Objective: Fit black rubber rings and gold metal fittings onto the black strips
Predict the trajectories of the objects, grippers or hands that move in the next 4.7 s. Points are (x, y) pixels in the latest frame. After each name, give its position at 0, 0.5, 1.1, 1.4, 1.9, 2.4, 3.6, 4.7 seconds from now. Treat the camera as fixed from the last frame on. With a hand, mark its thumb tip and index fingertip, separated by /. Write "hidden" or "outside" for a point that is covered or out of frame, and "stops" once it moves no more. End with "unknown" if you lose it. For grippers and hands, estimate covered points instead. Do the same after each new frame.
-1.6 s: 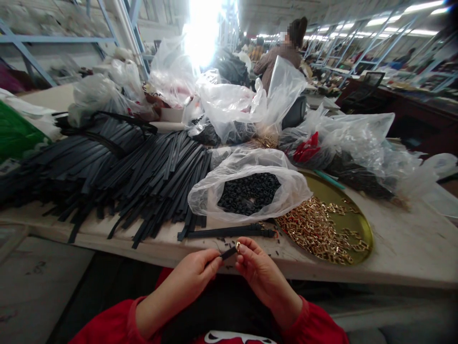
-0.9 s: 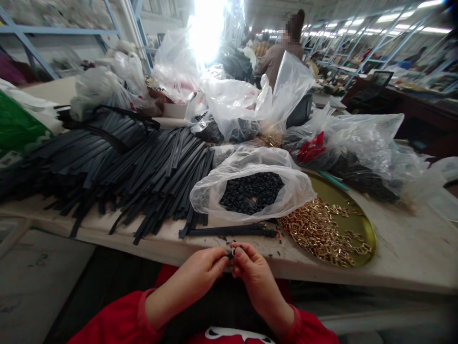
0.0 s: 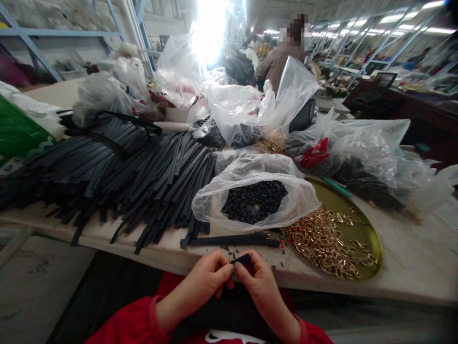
black strip: (238, 261) (235, 250) (227, 225) (224, 235) (223, 252) (222, 251) (224, 271) (225, 278)
gold metal fitting: (233, 263) (228, 253) (223, 242) (220, 237) hidden hidden (227, 272) (242, 275)
black rubber ring: hidden hidden (247, 213) (234, 235) (235, 251) (234, 249) (238, 261) (240, 284)
left hand: (236, 264)/(228, 272) (238, 254)/(240, 252) (235, 228)/(234, 233) (233, 238)/(232, 241) (228, 256)/(230, 259) (227, 255)/(230, 257) (227, 275)/(237, 261) (236, 281)/(234, 281)
right hand: (234, 263)/(238, 266) (248, 228)/(246, 236) (245, 214)/(248, 220) (235, 236)/(237, 242) (233, 257)/(237, 261) (233, 253)/(228, 249) (239, 263)/(241, 267) (244, 267)/(245, 277)

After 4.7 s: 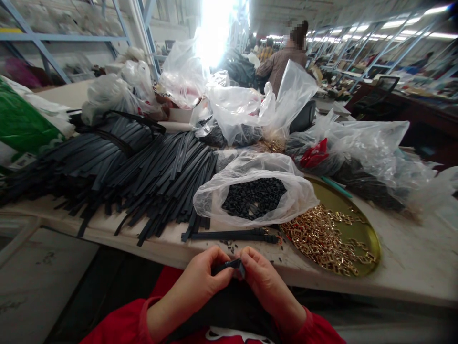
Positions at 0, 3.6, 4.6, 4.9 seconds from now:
black strip: (223, 267) (203, 240) stops
black strip: hidden (220, 235) (214, 226) (220, 235)
left hand: (233, 270)/(232, 270) (208, 261)/(212, 264) (223, 221)/(229, 220) (228, 229)/(237, 229)
right hand: (242, 257)/(243, 267) (214, 230)/(214, 239) (254, 194)/(254, 194) (247, 212)/(249, 215)

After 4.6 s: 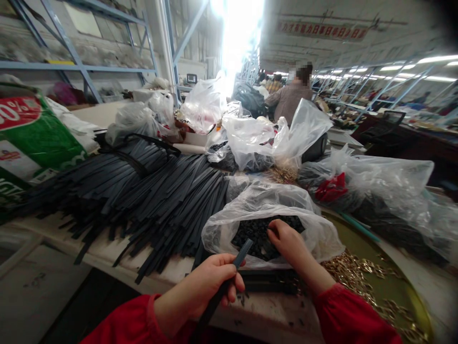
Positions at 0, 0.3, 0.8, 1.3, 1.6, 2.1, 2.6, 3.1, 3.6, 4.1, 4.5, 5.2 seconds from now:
black strip: (229, 275) (236, 289) (251, 291) (250, 290) (250, 290) (250, 301) (252, 307) (253, 318) (259, 304) (268, 294) (249, 303) (240, 297)
black rubber ring: hidden (265, 259) (270, 280) (268, 282) (269, 281) (263, 294) (258, 305) hidden hidden hidden hidden hidden
gold metal fitting: hidden hidden hidden hidden hidden hidden hidden hidden hidden (299, 292) (261, 299) (253, 303)
left hand: (240, 271)/(245, 267) (247, 285)/(255, 282) (253, 299)/(258, 302) (248, 302)/(255, 297) (245, 299)/(257, 294) (249, 307)/(252, 326) (253, 312)/(259, 330) (259, 327)/(260, 321) (262, 305)/(261, 319) (276, 307)/(273, 311) (256, 307)/(252, 317) (250, 306)/(250, 309)
right hand: (270, 231)/(269, 230) (266, 259)/(267, 261) (275, 282)/(271, 274) (273, 279)/(258, 276) (274, 280)/(260, 276) (270, 291)/(252, 289) (266, 299)/(247, 297) (264, 318)/(264, 317) (315, 273)/(311, 274) (301, 293)/(302, 299) (258, 302)/(259, 303) (253, 314)/(257, 303)

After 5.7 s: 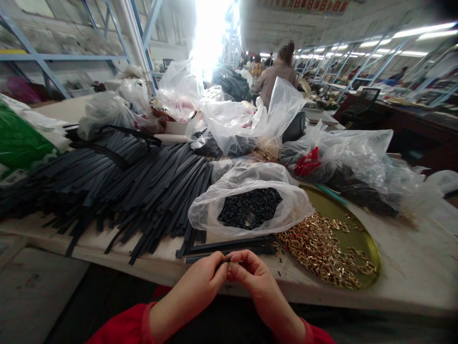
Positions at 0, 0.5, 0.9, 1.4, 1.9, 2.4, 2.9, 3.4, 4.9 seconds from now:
black strip: (223, 262) (223, 269) (224, 269) (229, 267) (232, 266) (231, 269) (230, 269) (228, 274) (237, 275)
gold metal fitting: (230, 263) (231, 267) (232, 268) (243, 256) (241, 258) (240, 257) (241, 258) (236, 265) (233, 278)
left hand: (230, 263)/(229, 275) (227, 272)/(228, 282) (227, 273)/(230, 284) (224, 273)/(231, 276) (227, 274)/(235, 277) (228, 274)/(236, 277) (228, 274)/(235, 280) (229, 278)/(232, 284) (236, 276)/(232, 288)
right hand: (232, 266)/(233, 262) (232, 267)/(232, 265) (232, 266)/(234, 262) (244, 256)/(246, 254) (244, 257)/(245, 252) (243, 258)/(238, 248) (242, 261)/(233, 252) (236, 268)/(236, 266) (238, 270)/(237, 279)

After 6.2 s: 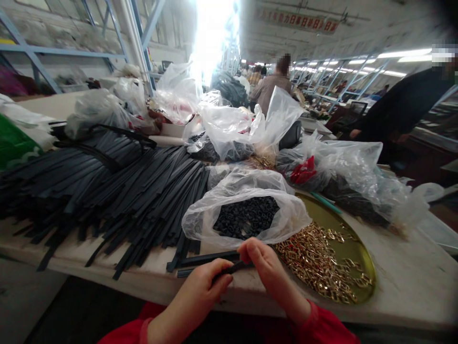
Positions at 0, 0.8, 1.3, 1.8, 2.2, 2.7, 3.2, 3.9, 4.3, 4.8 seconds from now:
black strip: (230, 269) (221, 255) (227, 263) (225, 262) (225, 262) (226, 269) (226, 275) (225, 280) (222, 279) (227, 272)
gold metal fitting: hidden hidden hidden hidden hidden hidden hidden hidden (225, 282) (232, 274)
black rubber ring: hidden (241, 239) (244, 259) (239, 259) (237, 258) (237, 263) (234, 275) (235, 277) (231, 277) (240, 272)
left hand: (230, 276)/(234, 268) (224, 259)/(226, 264) (229, 268)/(231, 272) (228, 265)/(227, 276) (225, 265)/(228, 271) (227, 272)/(227, 284) (226, 277)/(224, 295) (232, 279)/(234, 294) (225, 283)/(231, 263) (231, 276)/(230, 261)
right hand: (246, 242)/(239, 255) (243, 235)/(236, 232) (245, 261)/(245, 252) (244, 258)/(237, 255) (240, 262)/(238, 252) (242, 264)/(243, 262) (237, 276)/(238, 277) (239, 273)/(236, 271) (235, 277)/(233, 275) (250, 271)/(236, 271)

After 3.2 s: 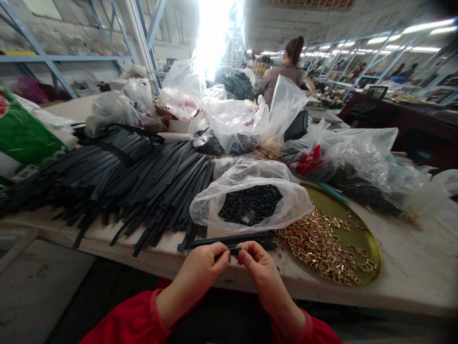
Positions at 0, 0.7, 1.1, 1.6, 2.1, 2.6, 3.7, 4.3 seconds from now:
black strip: (229, 251) (228, 255) (225, 254) (230, 248) (225, 257) (221, 265) (238, 278) (238, 272)
gold metal fitting: hidden hidden (228, 257) (234, 250) (237, 256) (235, 258) hidden hidden
black rubber ring: (236, 251) (237, 253) (233, 252) (241, 248) (231, 269) (231, 266) (231, 280) (231, 274)
left hand: (229, 252)/(227, 267) (235, 254)/(236, 267) (228, 256)/(233, 242) (233, 251)/(233, 240) (230, 258)/(229, 257) (229, 271)/(235, 263) (239, 287)/(238, 277) (237, 280)/(238, 272)
right hand: (239, 252)/(240, 254) (241, 249)/(238, 249) (237, 251)/(235, 251) (250, 246)/(237, 247) (234, 260)/(238, 262) (235, 259)/(237, 257) (236, 277)/(237, 279) (236, 273)/(238, 273)

